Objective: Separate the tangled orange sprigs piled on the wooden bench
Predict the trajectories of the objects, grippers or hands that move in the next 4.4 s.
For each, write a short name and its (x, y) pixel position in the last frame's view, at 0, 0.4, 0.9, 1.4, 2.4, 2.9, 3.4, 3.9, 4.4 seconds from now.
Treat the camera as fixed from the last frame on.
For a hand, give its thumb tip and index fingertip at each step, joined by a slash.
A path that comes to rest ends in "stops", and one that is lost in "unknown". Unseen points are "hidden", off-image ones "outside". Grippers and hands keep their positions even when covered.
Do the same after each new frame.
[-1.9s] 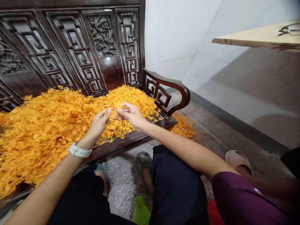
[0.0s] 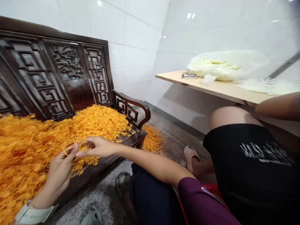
orange plastic sprig: (73, 148) (89, 137) (69, 137) (79, 139) (75, 140) (62, 143) (48, 146) (75, 142) (77, 141)
left hand: (82, 145)/(78, 144) (95, 142)/(91, 135) (79, 135)/(73, 137) unknown
right hand: (76, 158)/(82, 149) (90, 142)/(93, 135) (77, 145)/(83, 138) (82, 146)/(86, 136) (80, 140)/(82, 138) unknown

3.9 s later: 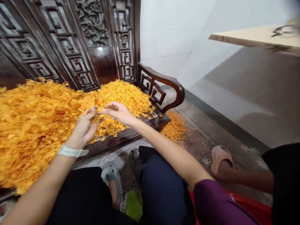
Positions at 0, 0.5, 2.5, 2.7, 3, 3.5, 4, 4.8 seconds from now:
orange plastic sprig: (95, 114) (97, 114) (74, 107) (87, 92) (86, 98) (105, 111) (64, 92) (102, 119)
left hand: (97, 107)/(96, 108) (100, 108)/(100, 107) (84, 103)/(83, 102) (96, 105)/(96, 101) (91, 99)/(100, 102) (113, 114)/(108, 115) (79, 104)/(78, 106) (109, 112)/(104, 113)
right hand: (100, 111)/(104, 109) (98, 120)/(103, 119) (120, 104)/(122, 99) (116, 109)/(117, 104) (113, 112)/(114, 110) (109, 118)/(114, 116) (118, 112)/(120, 106) (111, 114)/(113, 117)

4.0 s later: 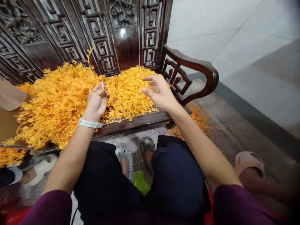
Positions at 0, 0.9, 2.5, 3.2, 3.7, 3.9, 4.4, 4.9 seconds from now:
orange plastic sprig: (94, 72) (124, 99) (127, 89) hidden hidden hidden hidden hidden
branched orange plastic sprig: hidden hidden hidden (107, 66) (115, 81) (117, 86) (124, 100) (110, 103)
left hand: (105, 85)/(103, 86) (131, 93)/(126, 94) (132, 86)/(131, 85) (119, 71)/(135, 73) (100, 78)/(116, 74) (100, 83)/(115, 79) (120, 88)/(131, 94) (112, 87)/(126, 98)
right hand: (140, 92)/(143, 88) (132, 95)/(134, 99) (197, 132)/(198, 134) (129, 88)/(130, 80) (135, 77)/(139, 71) (132, 82)/(136, 79) (139, 90)/(141, 91) (149, 97)/(153, 96)

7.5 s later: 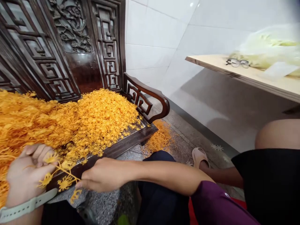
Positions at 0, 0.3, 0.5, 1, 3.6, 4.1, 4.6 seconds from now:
branched orange plastic sprig: (63, 175) (60, 172) (58, 170) (81, 171) hidden hidden outside
right hand: (83, 201)/(97, 195) outside/(138, 221) (109, 120)/(102, 127) (100, 149)/(107, 155) outside unknown

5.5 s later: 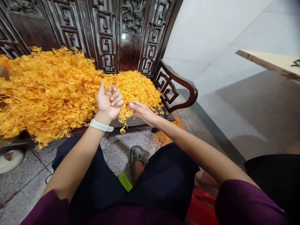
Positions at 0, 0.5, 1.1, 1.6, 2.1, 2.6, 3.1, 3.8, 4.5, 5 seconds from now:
branched orange plastic sprig: (123, 117) (119, 106) (110, 98) (116, 103) (126, 105) (127, 104) (119, 104) (118, 109) (120, 106) (121, 108)
left hand: (103, 79)/(113, 90) (105, 72)/(114, 83) (100, 68)/(108, 80) (108, 73)/(115, 82) (113, 77)/(119, 84) (125, 83)/(128, 88) (119, 81)/(123, 88) (116, 80)/(122, 85) (107, 78)/(112, 82) (121, 80)/(123, 87)
right hand: (128, 105)/(128, 106) (126, 105)/(127, 106) (132, 124)/(132, 125) (132, 97)/(131, 96) (127, 95)/(124, 103) (132, 91)/(134, 96) (141, 97)/(140, 99) (134, 96)/(133, 96) (122, 101)/(117, 112) (138, 91)/(140, 95)

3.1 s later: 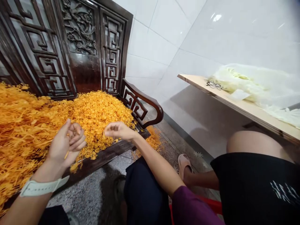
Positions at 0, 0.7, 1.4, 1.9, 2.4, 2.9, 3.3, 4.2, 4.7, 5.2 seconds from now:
branched orange plastic sprig: (75, 160) (76, 166) (79, 158) (83, 159) (71, 165) (73, 163) (79, 154) (61, 152) (62, 168) (92, 133)
left hand: (73, 122)/(79, 135) (68, 119)/(77, 129) (50, 120)/(58, 129) (77, 118)/(80, 129) (61, 120)/(64, 131) (53, 119)/(57, 129) (44, 123)/(51, 131) (17, 120)/(27, 129) (84, 123)/(81, 133) (95, 132)/(91, 140)
right hand: (108, 136)/(109, 136) (101, 132)/(100, 132) (82, 152)/(76, 166) (105, 122)/(108, 127) (108, 137)/(110, 138) (111, 123)/(109, 125) (86, 173)/(80, 162) outside (101, 148)/(94, 158) (94, 140)/(95, 130)

